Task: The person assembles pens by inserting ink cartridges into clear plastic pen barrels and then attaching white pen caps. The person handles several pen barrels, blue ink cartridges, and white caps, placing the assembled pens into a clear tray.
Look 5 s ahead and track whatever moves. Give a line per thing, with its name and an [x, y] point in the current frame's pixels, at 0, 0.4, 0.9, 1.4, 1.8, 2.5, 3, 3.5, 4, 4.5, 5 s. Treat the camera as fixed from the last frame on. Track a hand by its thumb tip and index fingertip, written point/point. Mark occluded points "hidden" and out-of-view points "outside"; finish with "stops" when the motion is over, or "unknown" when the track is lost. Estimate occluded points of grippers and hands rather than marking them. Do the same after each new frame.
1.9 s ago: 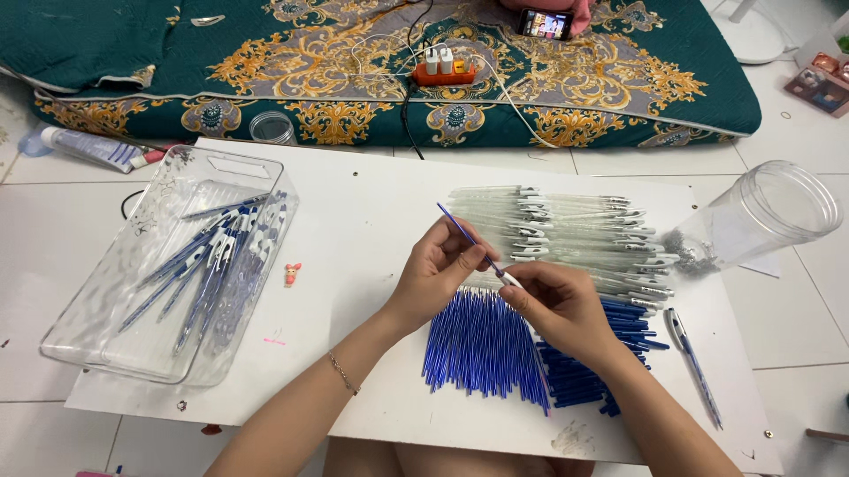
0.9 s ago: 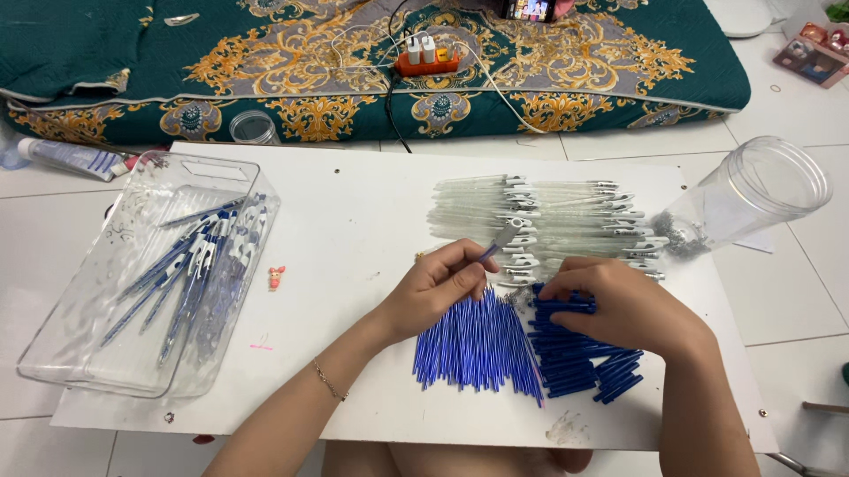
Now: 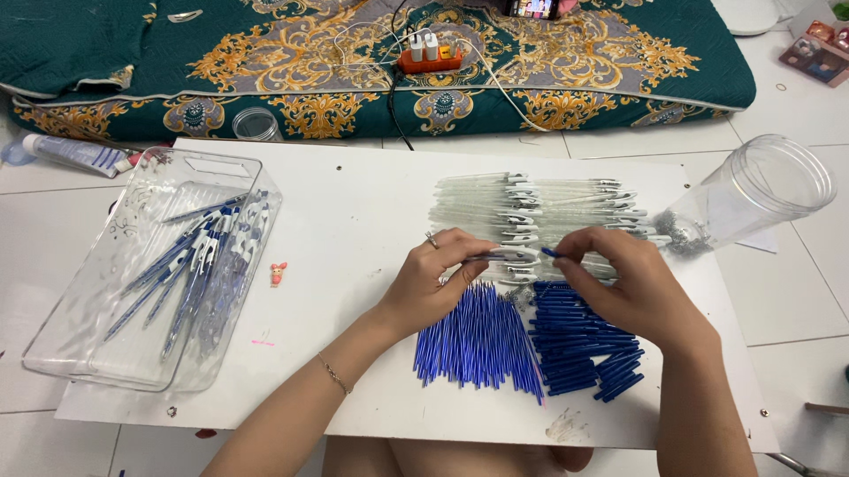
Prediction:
dark blue pen plunger tube: [552, 253] [551, 261] [534, 268] [535, 256] hidden hidden hidden hidden hidden hidden hidden
left hand: [483, 264]/[497, 246] [470, 250]/[479, 242] [463, 250]/[478, 251] [464, 245]/[477, 244] [466, 253]/[482, 249] [203, 212]/[172, 188] [356, 198]/[368, 195] [455, 307]/[461, 307] [455, 307]/[455, 311] [455, 308]/[454, 310] [470, 259]/[474, 253]
right hand: [565, 263]/[561, 261] [564, 263]/[565, 262] [535, 265]/[528, 267] [542, 255]/[538, 253] [533, 255]/[530, 251] [525, 279]/[512, 278] [519, 297]/[512, 289] [514, 289]/[517, 288] [511, 280]/[509, 277] [516, 277]/[512, 271] [512, 273]/[503, 267]

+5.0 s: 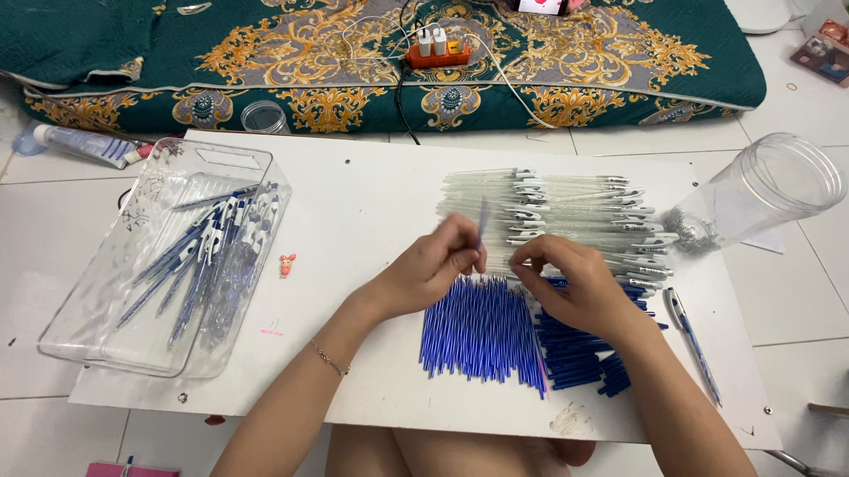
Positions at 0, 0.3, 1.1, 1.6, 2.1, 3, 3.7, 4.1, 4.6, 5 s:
blue ink cartridge: [482, 232] [461, 231] [462, 231] [465, 234] [469, 244] [446, 223] [442, 218] [436, 205] [461, 225] [473, 235]
clear pen barrel with white clip: hidden hidden hidden hidden hidden hidden [542, 230] [586, 225] [521, 274] [518, 278]
left hand: [477, 253]/[482, 247] [482, 250]/[482, 239] [481, 249]/[480, 241] [486, 253]/[485, 246] [497, 259]/[495, 256] [468, 236]/[468, 235] [465, 231]/[464, 227] [457, 221]/[442, 194] [481, 244]/[469, 218] [498, 262]/[491, 240]
right hand: [520, 268]/[511, 261] [503, 277]/[494, 274] [509, 267]/[499, 261] [510, 266]/[496, 259] [512, 266]/[514, 239] [532, 239]/[532, 221] [538, 233]/[534, 226] [583, 225]/[583, 228] [504, 279]/[505, 265] [501, 276]/[499, 265]

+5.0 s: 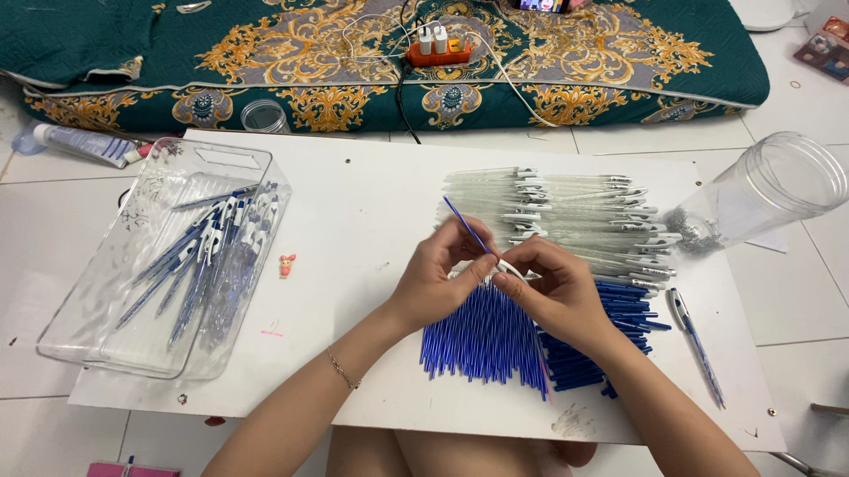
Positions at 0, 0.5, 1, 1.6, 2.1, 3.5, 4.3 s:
blue ink cartridge: [472, 233] [545, 230] hidden hidden hidden hidden hidden
clear pen barrel with white clip: [517, 276] [525, 290] [508, 260] [515, 268] [508, 264] [482, 248] [481, 246]
dark blue pen plunger tube: hidden hidden hidden [564, 282] [558, 274] [534, 259] [535, 259]
left hand: [497, 260]/[491, 238] [521, 293]/[526, 256] [505, 276]/[514, 266] [511, 281]/[521, 269] [506, 279]/[513, 266] [467, 240]/[474, 251] [469, 238]/[473, 251]
right hand: [500, 274]/[499, 263] [532, 263]/[524, 252] [570, 280]/[561, 278] [557, 284]/[553, 280] [562, 271]/[554, 270] [547, 261]/[534, 273] [535, 253]/[527, 250]

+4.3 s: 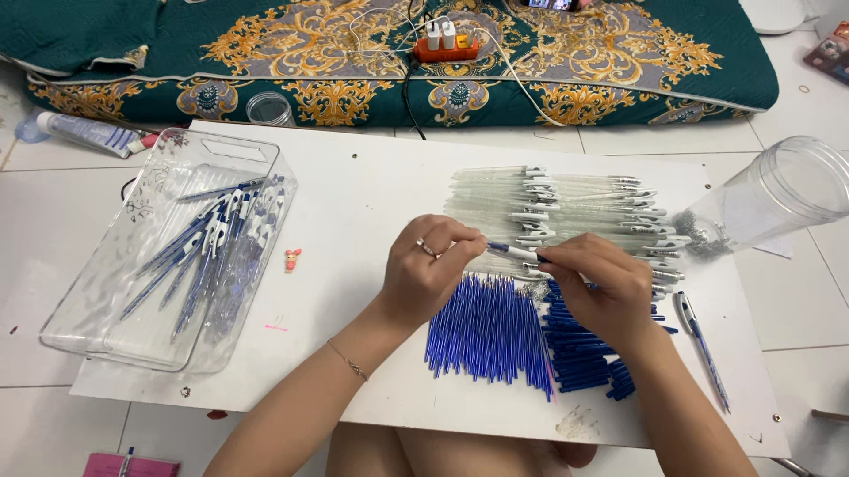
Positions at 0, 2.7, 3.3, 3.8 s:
left hand: [476, 237]/[480, 250] [378, 468]/outside [383, 468]/outside unknown
right hand: [542, 254]/[535, 251] [534, 272]/[528, 273] [538, 288]/[522, 282] [541, 292]/[522, 283]

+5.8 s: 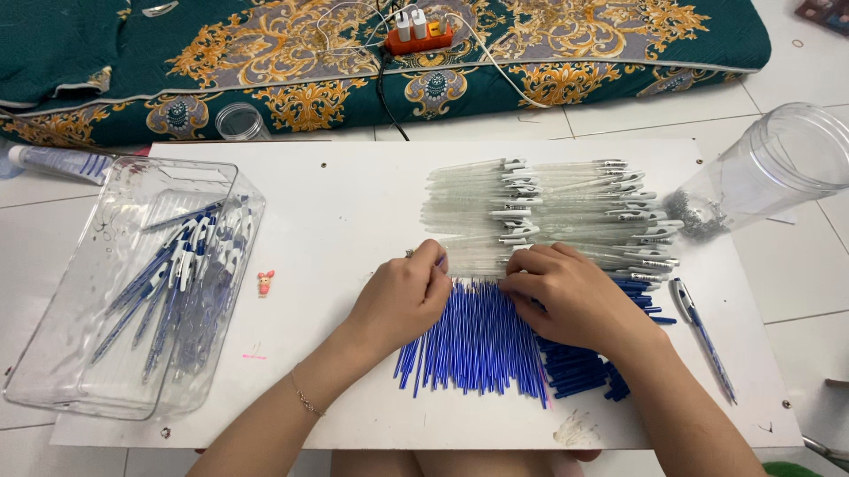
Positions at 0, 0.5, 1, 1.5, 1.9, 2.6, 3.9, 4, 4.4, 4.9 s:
blue ink cartridge: [438, 268] [454, 275] [467, 288] [459, 293] [461, 299] [445, 274] [447, 280] [446, 282] [450, 355] hidden
clear pen barrel with white clip: hidden hidden hidden hidden hidden hidden [551, 226] [535, 233] [497, 269] [441, 255]
left hand: [436, 271]/[439, 275] [457, 279]/[461, 276] [473, 287]/[479, 282] [473, 290]/[475, 287] [479, 300]/[478, 292] [456, 274]/[450, 281] [458, 279]/[455, 287] [458, 281]/[458, 282] [459, 299]/[497, 271] [440, 262]/[455, 252]
right hand: [516, 294]/[508, 295] [515, 292]/[509, 295] [501, 278]/[494, 278] [500, 276]/[495, 280] [493, 290]/[480, 285] [507, 271]/[501, 262] [536, 243]/[529, 234] [525, 250]/[518, 240] [503, 265]/[491, 279] [560, 289]/[547, 283]

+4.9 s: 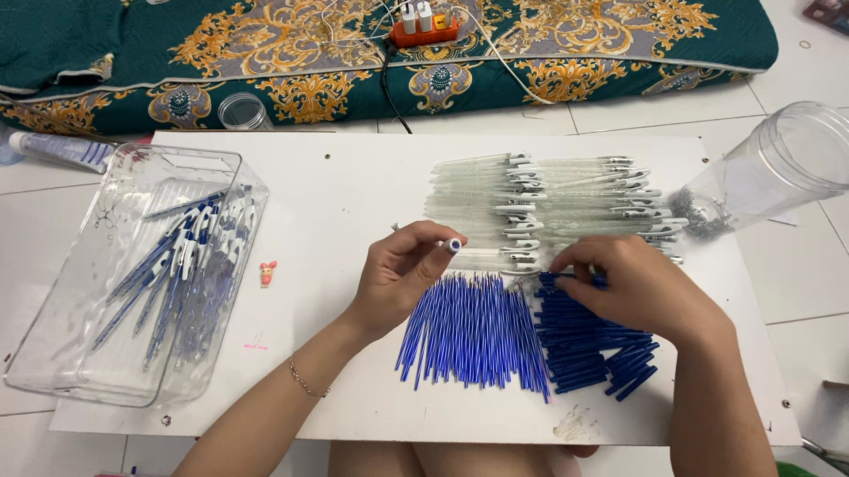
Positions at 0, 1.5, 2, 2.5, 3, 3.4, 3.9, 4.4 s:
clear pen barrel with white clip: [448, 246] [464, 272] [460, 277] [442, 268] [442, 270] [430, 258] [442, 271] [447, 271]
dark blue pen plunger tube: [568, 276] [556, 246] [517, 274] [513, 283] [508, 281] [508, 261] [503, 275] [506, 273]
left hand: [448, 254]/[462, 243] [473, 276]/[486, 269] [485, 276]/[495, 267] [481, 273]/[475, 283] [483, 277]/[478, 283] [465, 260]/[467, 263] [464, 268]/[467, 255] [469, 265]/[471, 253]
right hand: [565, 283]/[552, 277] [555, 257]/[553, 257] [520, 273]/[513, 268] [508, 280]/[496, 267] [501, 280]/[487, 265] [515, 266]/[510, 251] [501, 271]/[500, 271] [508, 269]/[501, 266]

